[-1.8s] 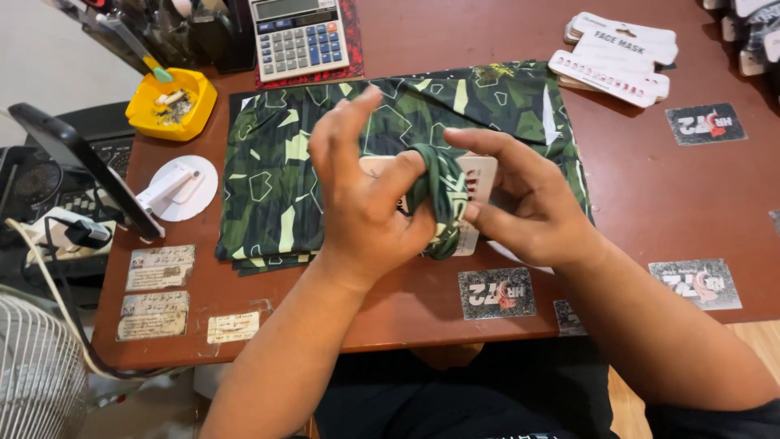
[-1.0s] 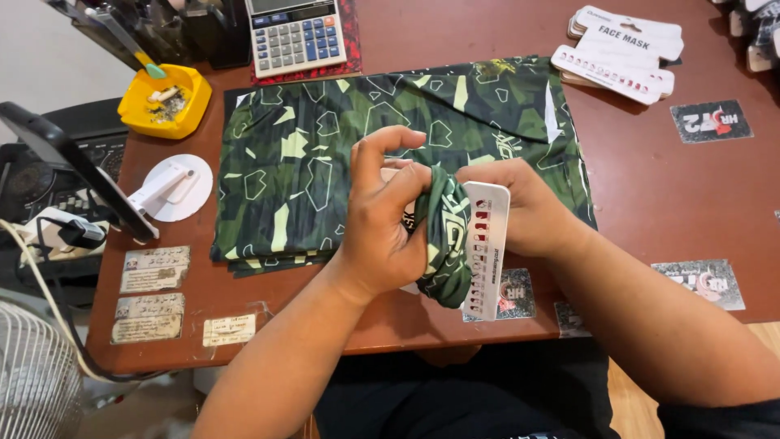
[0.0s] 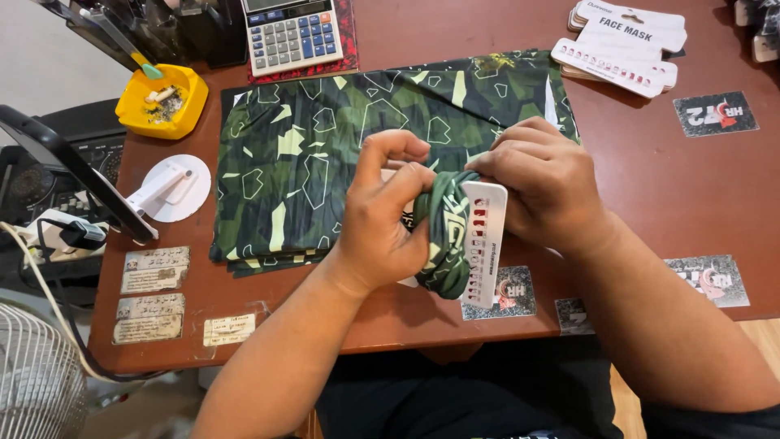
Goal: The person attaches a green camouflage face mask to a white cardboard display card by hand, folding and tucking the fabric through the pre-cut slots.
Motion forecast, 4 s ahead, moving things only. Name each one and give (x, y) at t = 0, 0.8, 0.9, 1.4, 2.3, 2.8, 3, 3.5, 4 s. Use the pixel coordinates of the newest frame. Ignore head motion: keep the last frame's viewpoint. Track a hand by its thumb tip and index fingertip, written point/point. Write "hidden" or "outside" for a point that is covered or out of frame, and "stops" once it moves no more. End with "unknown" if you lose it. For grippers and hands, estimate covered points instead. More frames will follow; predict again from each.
green camouflage face mask: (447, 234) (453, 207) (451, 206) (460, 183) (444, 173) (459, 157) (463, 139) (442, 164) (431, 157)
white cardboard display card: (469, 238) (460, 207) (449, 206) (457, 184) (433, 166) (450, 144) (462, 124) (442, 148) (427, 143)
left hand: (437, 200)/(438, 189) (439, 193)/(442, 152) (443, 179)/(425, 148) (441, 176)/(420, 137) (448, 181)/(424, 167) (431, 177)/(401, 164) (407, 163)/(375, 131) (392, 166)/(408, 148) (387, 137)/(374, 146)
right hand: (469, 174)/(474, 173) (488, 156)/(471, 154) (486, 156)/(468, 154) (501, 136)/(490, 130) (448, 205)/(461, 231) (480, 171)/(475, 210) (491, 155)/(477, 191) (462, 166)/(449, 212) (454, 170)/(454, 209)

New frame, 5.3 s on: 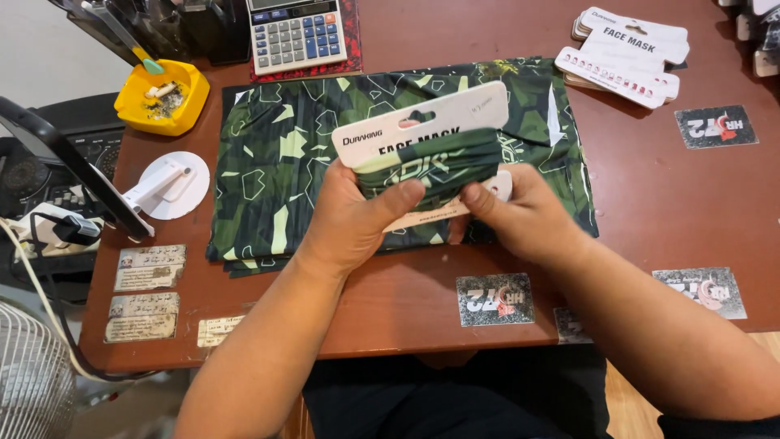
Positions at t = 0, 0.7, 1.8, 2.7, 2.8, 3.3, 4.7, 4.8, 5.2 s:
green camouflage face mask: (429, 168) (444, 171) (463, 146) (460, 149) (458, 152) (448, 161) (442, 182) (443, 178) (444, 175)
white cardboard display card: (424, 156) (442, 160) (468, 136) (468, 148) (464, 152) (456, 161) (440, 171) (441, 169) (443, 166)
left hand: (435, 185)/(417, 129) (435, 173)/(408, 142) (405, 163)/(411, 139) (394, 170)/(399, 133) (391, 169)/(402, 124) (381, 160)/(393, 132) (417, 172)/(431, 150) (417, 167)/(433, 149) (427, 178)/(426, 149)
right hand: (456, 179)/(448, 214) (495, 149)/(484, 149) (502, 132)/(497, 120) (492, 153)/(480, 144) (491, 156)/(479, 145) (471, 180)/(458, 153) (473, 178)/(466, 164) (473, 173)/(465, 162) (468, 172)/(464, 167)

